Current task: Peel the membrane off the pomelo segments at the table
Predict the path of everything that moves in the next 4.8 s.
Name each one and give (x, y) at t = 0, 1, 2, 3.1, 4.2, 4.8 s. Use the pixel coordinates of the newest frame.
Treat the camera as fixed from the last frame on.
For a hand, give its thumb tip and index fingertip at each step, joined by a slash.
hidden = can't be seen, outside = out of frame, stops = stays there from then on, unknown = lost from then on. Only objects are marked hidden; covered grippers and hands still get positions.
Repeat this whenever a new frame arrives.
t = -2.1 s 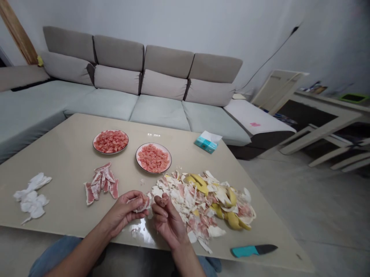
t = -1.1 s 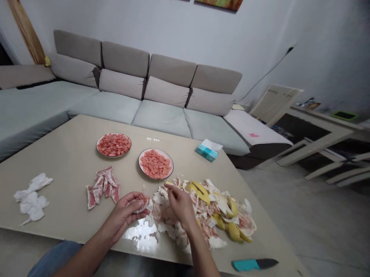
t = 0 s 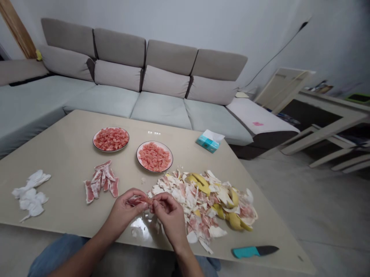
left hand: (149, 204)/(147, 199) (143, 198)/(143, 195) (142, 198)/(141, 193) (143, 198)/(147, 192) (142, 194)/(146, 188) (148, 199)/(151, 195)
right hand: (153, 201)/(154, 202) (159, 179)/(159, 176) (156, 193)/(154, 193) (143, 197)/(143, 203) (150, 203)/(153, 211) (152, 205)/(159, 218)

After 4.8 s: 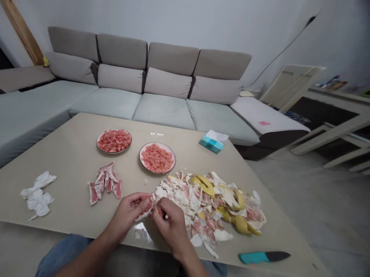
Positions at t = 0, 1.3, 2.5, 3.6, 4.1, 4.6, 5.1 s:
left hand: (150, 200)/(153, 197) (153, 209)/(150, 202) (152, 216)/(148, 206) (151, 218)/(147, 208) (152, 218)/(145, 208) (151, 217)/(153, 209) (148, 208)/(150, 215)
right hand: (155, 207)/(162, 220) (156, 206)/(156, 207) (155, 205)/(151, 206) (151, 209)/(150, 202) (160, 200)/(155, 200) (159, 199)/(152, 197) (150, 204)/(149, 202)

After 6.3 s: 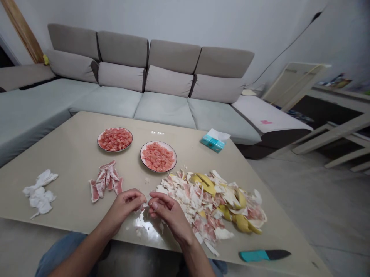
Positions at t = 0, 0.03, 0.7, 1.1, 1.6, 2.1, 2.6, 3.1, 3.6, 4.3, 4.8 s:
left hand: (145, 197)/(145, 205) (145, 196)/(145, 203) (147, 203)/(150, 201) (145, 204)/(151, 203) (144, 204)/(148, 207) (146, 200)/(145, 203) (150, 206)/(147, 208) (151, 209)/(151, 206) (149, 205)/(151, 211) (149, 206)/(150, 212) (150, 206)/(147, 212)
right hand: (153, 203)/(150, 196) (154, 203)/(151, 196) (153, 202)/(153, 201) (150, 202)/(152, 201) (150, 204)/(149, 204) (154, 203)/(153, 200) (153, 200)/(149, 200) (155, 199)/(154, 204) (154, 200)/(154, 195) (150, 203)/(148, 204) (148, 207)/(149, 211)

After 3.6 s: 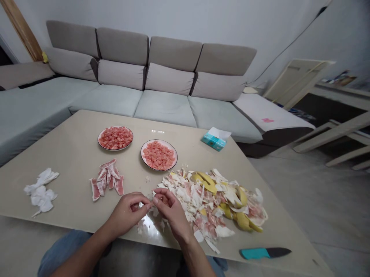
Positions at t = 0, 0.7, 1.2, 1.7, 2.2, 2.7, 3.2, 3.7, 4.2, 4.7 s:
left hand: (151, 204)/(152, 209) (150, 204)/(151, 210) (151, 205)/(148, 211) (152, 211)/(149, 216) (149, 199)/(149, 204) (146, 206)/(150, 208) (150, 200)/(152, 206) (157, 204)/(158, 198) (152, 196)/(148, 195) (147, 199)/(147, 197)
right hand: (155, 198)/(155, 193) (151, 201)/(149, 203) (149, 206)/(150, 209) (151, 210)/(151, 217) (167, 192)/(164, 198) (167, 183)/(167, 188) (167, 168)/(163, 167) (161, 191)/(153, 186) (170, 188)/(154, 188) (157, 199)/(154, 195)

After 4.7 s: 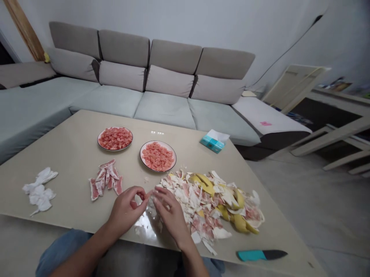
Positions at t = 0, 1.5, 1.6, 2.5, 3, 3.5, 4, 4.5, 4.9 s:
pink pomelo segment: (136, 203) (142, 205) (139, 198) (142, 205) (139, 203) (136, 191) (146, 199) (149, 199) (150, 201)
small piece of pomelo pulp: hidden hidden (155, 198) (155, 201) (152, 201) (167, 161) hidden hidden hidden
left hand: (145, 199)/(145, 197) (150, 202)/(149, 200) (145, 192)/(145, 193) (153, 205)/(154, 204) (149, 202)/(150, 202) (143, 194)/(138, 182) (150, 204)/(149, 191) (151, 204)/(153, 195) (151, 205)/(156, 199)
right hand: (155, 199)/(152, 195) (154, 196)/(151, 199) (158, 194)/(154, 199) (161, 196)/(160, 200) (155, 199)/(152, 198) (164, 162)/(165, 156) (155, 197)/(153, 195) (159, 199)/(155, 198) (160, 201)/(157, 204)

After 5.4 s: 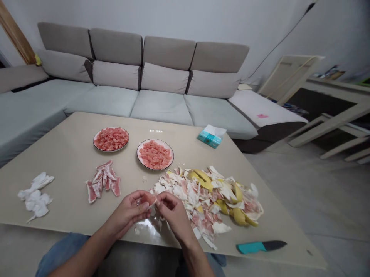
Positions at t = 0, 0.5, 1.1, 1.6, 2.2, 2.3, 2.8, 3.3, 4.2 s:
pink pomelo segment: (148, 200) (147, 198) (150, 203) (149, 200) (150, 202) (149, 202) (140, 199) (142, 209) (141, 207)
left hand: (150, 203)/(151, 198) (150, 203)/(149, 196) (151, 206)/(151, 201) (150, 204)/(150, 197) (150, 206)/(150, 200) (150, 206)/(149, 202) (137, 201)/(139, 193) (150, 198)/(153, 201) (153, 203)/(151, 213)
right hand: (154, 200)/(157, 206) (156, 198)/(152, 198) (156, 205)/(158, 206) (157, 198)/(153, 200) (157, 199)/(154, 208) (157, 199)/(154, 208) (163, 197)/(161, 201) (157, 202)/(156, 207) (151, 203)/(154, 209)

